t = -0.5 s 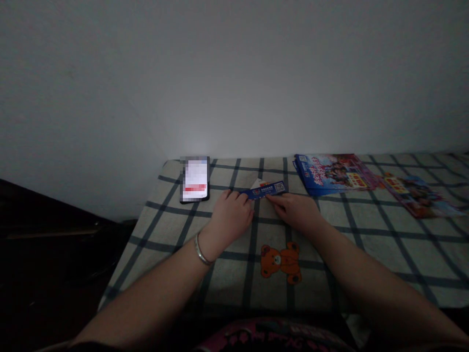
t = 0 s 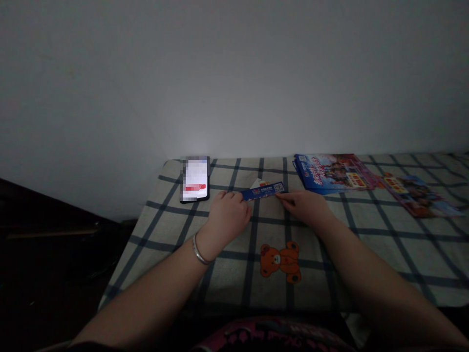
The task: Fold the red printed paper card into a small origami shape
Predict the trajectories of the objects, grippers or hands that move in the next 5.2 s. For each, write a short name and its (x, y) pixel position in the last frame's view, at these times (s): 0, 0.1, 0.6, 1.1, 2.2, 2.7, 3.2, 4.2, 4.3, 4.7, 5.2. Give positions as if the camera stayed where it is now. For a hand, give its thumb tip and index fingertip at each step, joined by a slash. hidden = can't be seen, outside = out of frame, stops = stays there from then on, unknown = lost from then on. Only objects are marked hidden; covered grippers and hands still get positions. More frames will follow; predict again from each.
folded red and blue printed paper: (261, 191) (261, 191) (261, 191) (261, 192) (260, 196) (264, 197) (265, 203) (263, 199) stops
left hand: (251, 207)/(243, 210) (251, 207)/(243, 210) (249, 206)/(242, 210) (243, 199)/(240, 198) (246, 200)/(247, 192) (248, 202)/(256, 195) (254, 211)/(261, 206) (249, 205)/(258, 201) (246, 203)/(256, 199) (248, 204)/(254, 193) (243, 199)/(248, 195)
right hand: (282, 200)/(276, 194) (284, 199)/(278, 193) (291, 195)/(287, 190) (281, 194)/(281, 187) (280, 201)/(278, 200) (282, 199)/(279, 196) (275, 204)/(272, 200) (279, 201)/(270, 189) (280, 200)/(272, 183) (278, 203)/(274, 199) (277, 202)/(273, 202)

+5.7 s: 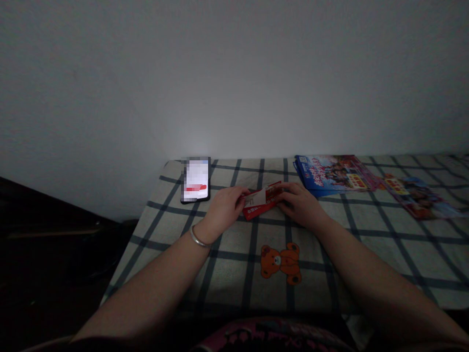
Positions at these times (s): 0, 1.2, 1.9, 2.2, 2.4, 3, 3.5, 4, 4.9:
left hand: (244, 199)/(249, 195) (249, 207)/(255, 205) (252, 207)/(261, 194) (249, 204)/(255, 202) (246, 202)/(253, 200) (248, 203)/(253, 195) (255, 211)/(259, 196) (259, 217)/(269, 208) (263, 222)/(271, 209)
right hand: (278, 203)/(274, 203) (281, 200)/(274, 188) (281, 198)/(278, 193) (281, 200)/(278, 196) (280, 200)/(277, 199) (276, 203)/(274, 201) (277, 205)/(272, 204) (275, 206)/(273, 206) (274, 200)/(274, 194)

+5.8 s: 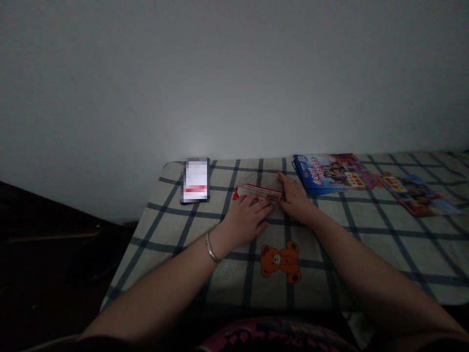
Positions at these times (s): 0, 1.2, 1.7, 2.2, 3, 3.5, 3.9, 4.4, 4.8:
folded red and blue printed paper: (259, 194) (261, 199) (263, 202) (262, 202) (263, 198) (261, 194) (258, 196) (260, 201) (261, 205)
left hand: (268, 223)/(273, 208) (257, 217)/(266, 209) (257, 214)/(263, 201) (259, 215)/(262, 201) (248, 203)/(254, 199) (249, 201)/(257, 194) (251, 207)/(262, 202) (256, 213)/(268, 194) (253, 205)/(258, 201)
right hand: (280, 199)/(277, 174) (272, 205)/(266, 201) (270, 210)/(264, 206) (268, 210)/(266, 208) (277, 199)/(273, 199) (268, 209)/(259, 199) (262, 221)/(260, 198) (268, 210)/(263, 201) (270, 208)/(266, 208)

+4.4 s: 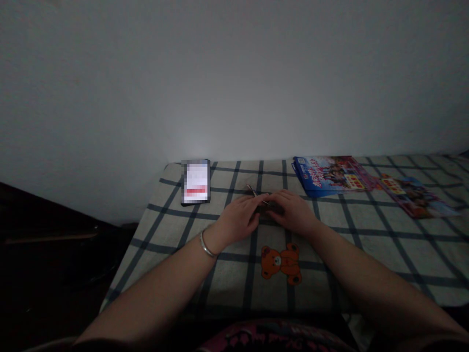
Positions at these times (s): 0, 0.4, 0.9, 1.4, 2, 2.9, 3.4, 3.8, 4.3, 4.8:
left hand: (256, 215)/(268, 196) (254, 207)/(258, 202) (256, 211)/(264, 211) (251, 206)/(258, 205) (253, 209)/(264, 206) (250, 209)/(261, 205) (252, 210)/(261, 206) (253, 209)/(264, 205) (254, 210)/(262, 207) (254, 208)/(257, 204)
right hand: (268, 211)/(264, 202) (271, 210)/(266, 209) (270, 211)/(264, 209) (272, 209)/(270, 209) stops

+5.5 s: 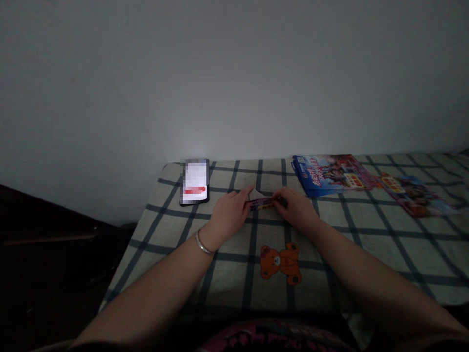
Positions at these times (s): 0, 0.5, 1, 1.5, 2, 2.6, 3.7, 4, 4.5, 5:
folded red and blue printed paper: (260, 202) (260, 202) (259, 202) (257, 201) (267, 196) stops
left hand: (248, 203)/(251, 187) (251, 208)/(262, 197) (256, 212)/(266, 209) (256, 216)/(264, 212) (256, 219)/(267, 215) (257, 227)/(267, 224) (258, 226)/(269, 220) (259, 226)/(269, 220) (261, 226)/(264, 224) (261, 226)/(262, 225)
right hand: (275, 201)/(272, 200) (274, 201)/(270, 199) (272, 205)/(270, 205) (275, 209)/(266, 209) (275, 212)/(271, 215) (273, 216)/(271, 215) (269, 212)/(269, 208) stops

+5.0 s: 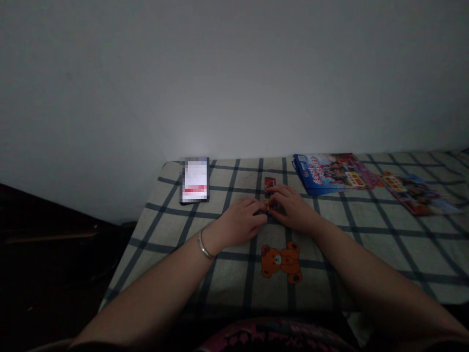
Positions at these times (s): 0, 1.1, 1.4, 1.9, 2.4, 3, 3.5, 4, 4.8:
left hand: (262, 225)/(263, 224) (261, 224)/(267, 220) (262, 225)/(268, 220) (262, 224)/(263, 225) (261, 222)/(263, 222) (264, 224)/(260, 195) (260, 215)/(260, 182) (247, 200)/(259, 185) (256, 208)/(262, 200)
right hand: (271, 212)/(270, 207) (272, 213)/(270, 207) (272, 213)/(270, 208) (276, 209)/(269, 202) (279, 205)/(272, 194) (269, 210)/(269, 188) (273, 205)/(264, 186) (276, 202)/(270, 182) (280, 206)/(269, 200)

